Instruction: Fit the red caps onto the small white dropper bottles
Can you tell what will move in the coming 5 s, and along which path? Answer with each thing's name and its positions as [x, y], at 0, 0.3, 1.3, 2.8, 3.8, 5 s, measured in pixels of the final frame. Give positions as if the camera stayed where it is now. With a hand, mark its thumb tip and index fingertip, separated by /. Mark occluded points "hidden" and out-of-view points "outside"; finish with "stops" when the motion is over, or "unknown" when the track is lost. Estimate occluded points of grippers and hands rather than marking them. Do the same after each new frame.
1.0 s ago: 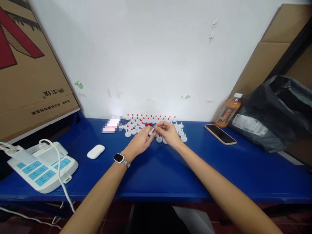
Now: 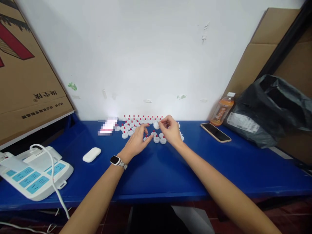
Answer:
small red cap: [159, 121] [158, 125] [155, 126] hidden hidden hidden
white dropper nozzle: hidden hidden [164, 126] [142, 131] [148, 133] [163, 129]
small red cap: hidden hidden hidden [147, 122] [150, 129] [164, 124]
left hand: [153, 136]/[151, 127] [154, 137]/[153, 133] [153, 136]/[152, 135] [145, 131]/[145, 133] [153, 135]/[151, 135] [154, 136]/[156, 131]
right hand: [160, 123]/[161, 124] [160, 126]/[158, 127] [165, 124]/[165, 122] [148, 124]/[147, 123] [150, 127]/[151, 129] [165, 125]/[165, 124]

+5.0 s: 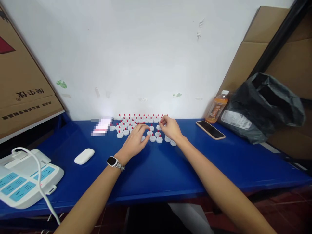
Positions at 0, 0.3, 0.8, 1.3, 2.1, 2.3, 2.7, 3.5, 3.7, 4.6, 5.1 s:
white dropper nozzle: hidden hidden hidden [168, 139] [137, 134] [139, 135] [139, 135] [144, 132] [143, 132] [145, 131] [152, 124]
small red cap: hidden hidden hidden hidden hidden hidden [143, 123] [147, 126] [146, 127] [148, 127] [154, 119]
left hand: [150, 135]/[151, 130] [165, 136]/[162, 125] [154, 135]/[152, 133] [154, 133]/[155, 129] [142, 135]/[139, 134] [143, 137]/[142, 135] [144, 137]/[142, 135] [147, 134]/[147, 133] [147, 134]/[147, 132] [147, 134]/[148, 134] [149, 133]/[145, 123]
right hand: [161, 123]/[161, 123] [162, 124]/[161, 124] [155, 127]/[154, 129] [168, 141]/[166, 139] [146, 123]/[145, 122] [145, 122]/[143, 121] [144, 123]/[144, 124] [147, 126]/[147, 128] [146, 127]/[146, 129] [149, 123]/[150, 132] [153, 120]/[156, 121]

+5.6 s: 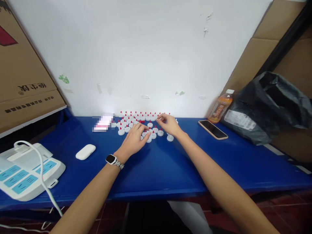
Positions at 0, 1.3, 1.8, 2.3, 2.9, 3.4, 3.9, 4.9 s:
white dropper nozzle: hidden [137, 129] [139, 129] [142, 130] [142, 130] [153, 121] [157, 127] hidden
small red cap: hidden hidden [144, 117] [148, 122] [145, 124] [155, 117] [156, 122] hidden
left hand: [150, 133]/[150, 132] [143, 128]/[141, 130] [144, 132]/[142, 129] [148, 132]/[145, 132] [147, 131]/[145, 132] [154, 131]/[150, 124] [152, 135]/[151, 132] [146, 132]/[145, 130]
right hand: [158, 121]/[158, 122] [145, 122]/[145, 121] [146, 118]/[145, 119] [146, 122]/[148, 123] [146, 122]/[146, 129] [156, 118]/[158, 119] [157, 122]/[157, 123] [146, 118]/[145, 121]

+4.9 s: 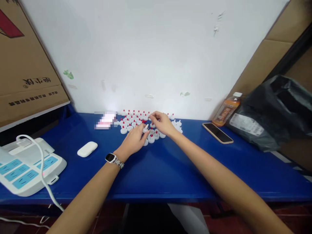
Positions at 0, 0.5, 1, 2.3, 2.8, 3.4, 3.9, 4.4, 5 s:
left hand: [149, 132]/[148, 130] [147, 133]/[145, 134] [148, 133]/[146, 135] [149, 132]/[146, 136] [147, 132]/[142, 135] [151, 131]/[148, 132] [149, 131]/[148, 132] [150, 131]/[149, 132] [147, 136]/[143, 135]
right hand: [149, 117]/[148, 121] [147, 121]/[146, 122] [149, 122]/[148, 122] [152, 124]/[150, 122] [150, 124]/[149, 125] [147, 120]/[147, 121] [148, 122]/[149, 127] [149, 121]/[151, 129] [160, 120]/[159, 125]

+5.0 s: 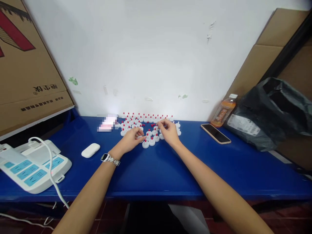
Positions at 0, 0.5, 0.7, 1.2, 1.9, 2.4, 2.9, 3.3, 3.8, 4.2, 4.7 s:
white dropper nozzle: [142, 134] [140, 141] [141, 141] [140, 136] hidden hidden hidden hidden hidden hidden hidden
white dropper nozzle: hidden hidden hidden hidden hidden [170, 131] [139, 127] [144, 129] [145, 130] [147, 133] [145, 130]
small red cap: hidden hidden hidden hidden hidden hidden hidden [152, 121] [151, 122] [150, 128] [146, 128]
left hand: [147, 138]/[143, 136] [142, 144]/[137, 139] [141, 146]/[138, 143] [140, 138]/[139, 139] [144, 133]/[144, 132] [168, 133]/[169, 127] [144, 129]/[143, 129] [147, 132]/[146, 131] [150, 132]/[147, 132] [152, 135]/[149, 136] [149, 131]/[148, 133]
right hand: [159, 122]/[158, 127] [155, 125]/[155, 129] [152, 127]/[153, 131] [151, 129]/[151, 133] [168, 125]/[167, 128] [171, 129]/[171, 131] [153, 122]/[153, 122] [152, 126]/[152, 125] [150, 121]/[151, 122] [150, 127]/[151, 128] [147, 127]/[146, 127]

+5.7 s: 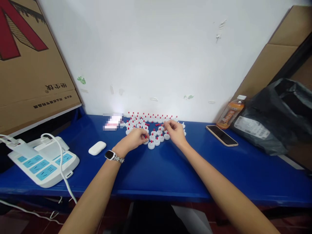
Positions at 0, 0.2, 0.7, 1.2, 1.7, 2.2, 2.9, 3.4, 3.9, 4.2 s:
white dropper nozzle: hidden hidden [181, 131] [154, 127] [150, 129] [151, 129] [156, 133] [158, 131] [157, 136] [157, 136]
small red cap: hidden hidden hidden hidden [155, 121] [156, 121] [159, 128] [159, 127] hidden hidden
left hand: [149, 140]/[149, 140] [149, 137]/[150, 134] [172, 129]/[171, 130] [159, 129]/[158, 126] [153, 130]/[151, 131] [156, 131]/[153, 134] [160, 135]/[157, 136] [161, 134]/[158, 135] [165, 139]/[164, 132] [159, 140]/[160, 139]
right hand: [164, 122]/[164, 128] [175, 118]/[173, 123] [183, 130]/[182, 130] [166, 121]/[165, 123] [157, 125]/[157, 123] [155, 122]/[156, 122] [159, 127]/[159, 129] [160, 125]/[161, 130] [175, 122]/[177, 123] [172, 131]/[173, 131]

